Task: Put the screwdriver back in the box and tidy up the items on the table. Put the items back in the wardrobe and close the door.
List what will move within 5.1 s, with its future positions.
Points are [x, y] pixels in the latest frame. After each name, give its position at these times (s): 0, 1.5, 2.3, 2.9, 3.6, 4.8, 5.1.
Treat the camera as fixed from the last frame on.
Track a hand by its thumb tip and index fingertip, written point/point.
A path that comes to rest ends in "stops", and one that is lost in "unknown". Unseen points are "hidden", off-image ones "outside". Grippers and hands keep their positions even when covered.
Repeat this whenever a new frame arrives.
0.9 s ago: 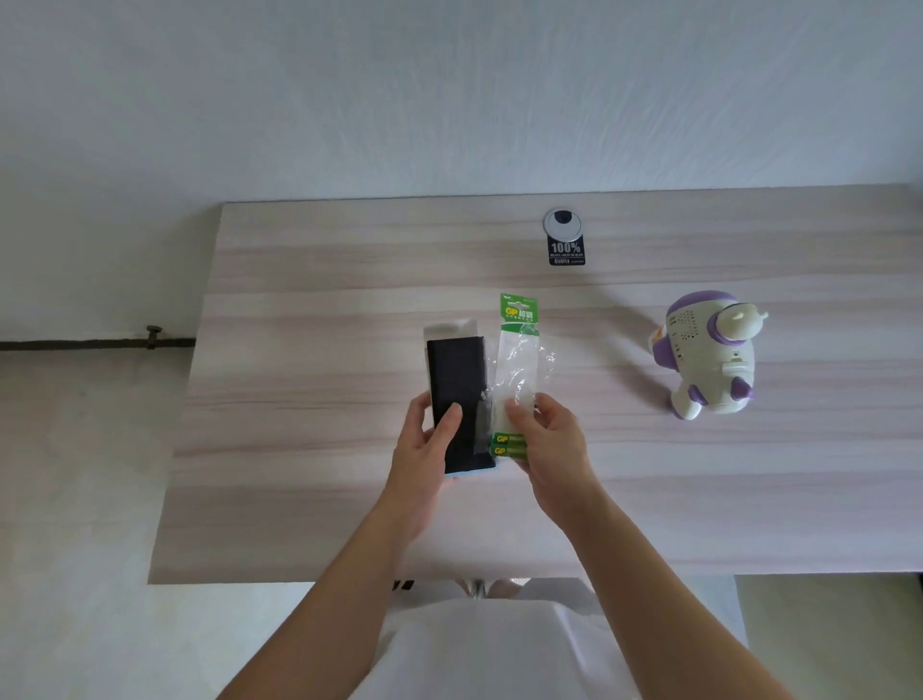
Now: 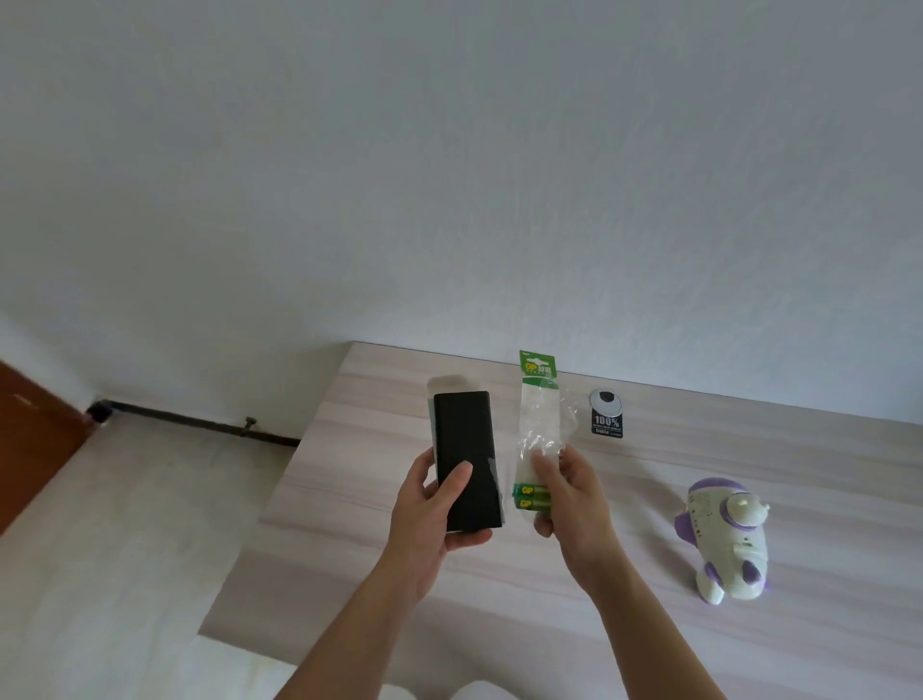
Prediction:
black screwdriver case: [467, 459] outside outside outside hidden hidden hidden
light blue cardboard box: [450, 385] outside hidden outside hidden hidden hidden
green and white battery pack: [538, 430] outside outside outside outside hidden hidden
left hand: [474, 470]/[456, 452] outside outside outside unknown
right hand: [537, 453]/[526, 460] outside outside outside outside unknown

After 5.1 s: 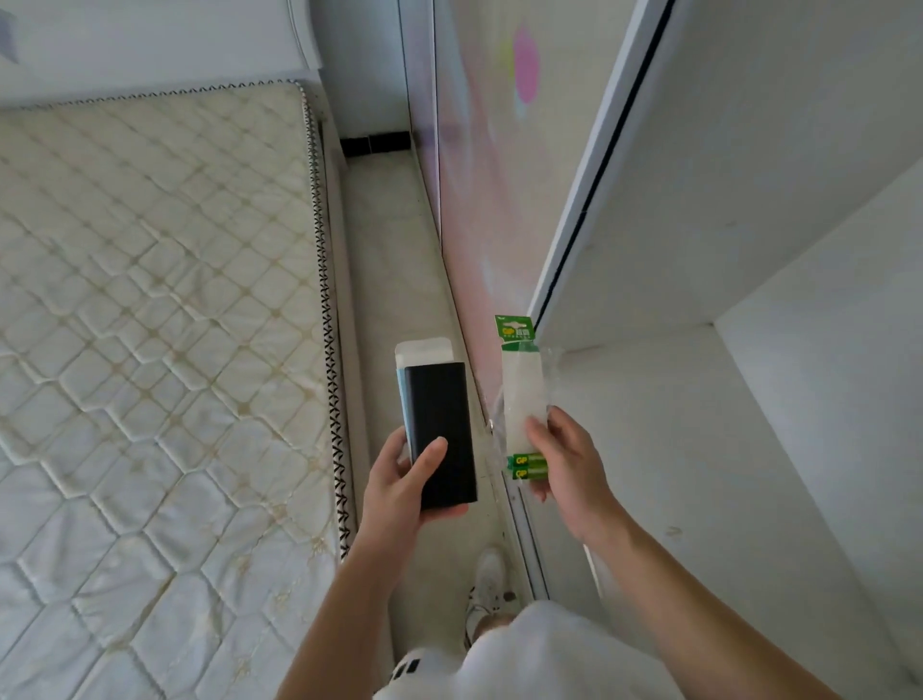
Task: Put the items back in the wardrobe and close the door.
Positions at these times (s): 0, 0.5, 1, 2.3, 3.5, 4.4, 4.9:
black screwdriver case: [440, 433] [562, 398] [688, 446] [661, 523] [664, 511] [651, 478] [652, 484]
light blue cardboard box: [423, 354] [576, 322] [742, 396] [668, 497] [672, 539] stops
green and white battery pack: [524, 397] [681, 376] [835, 526] [704, 576] [713, 576] stops
left hand: [447, 449]/[440, 429] [570, 408]/[563, 392] [696, 458]/[683, 449] [661, 527]/[658, 519] [667, 513]/[663, 501] [617, 496]/[648, 482] [613, 493]/[642, 488]
right hand: [526, 423]/[517, 428] [664, 404]/[663, 430] [786, 543]/[766, 568] [681, 582]/[682, 585] [691, 582]/[698, 599] [651, 578]/[697, 595] [658, 586]/[694, 599]

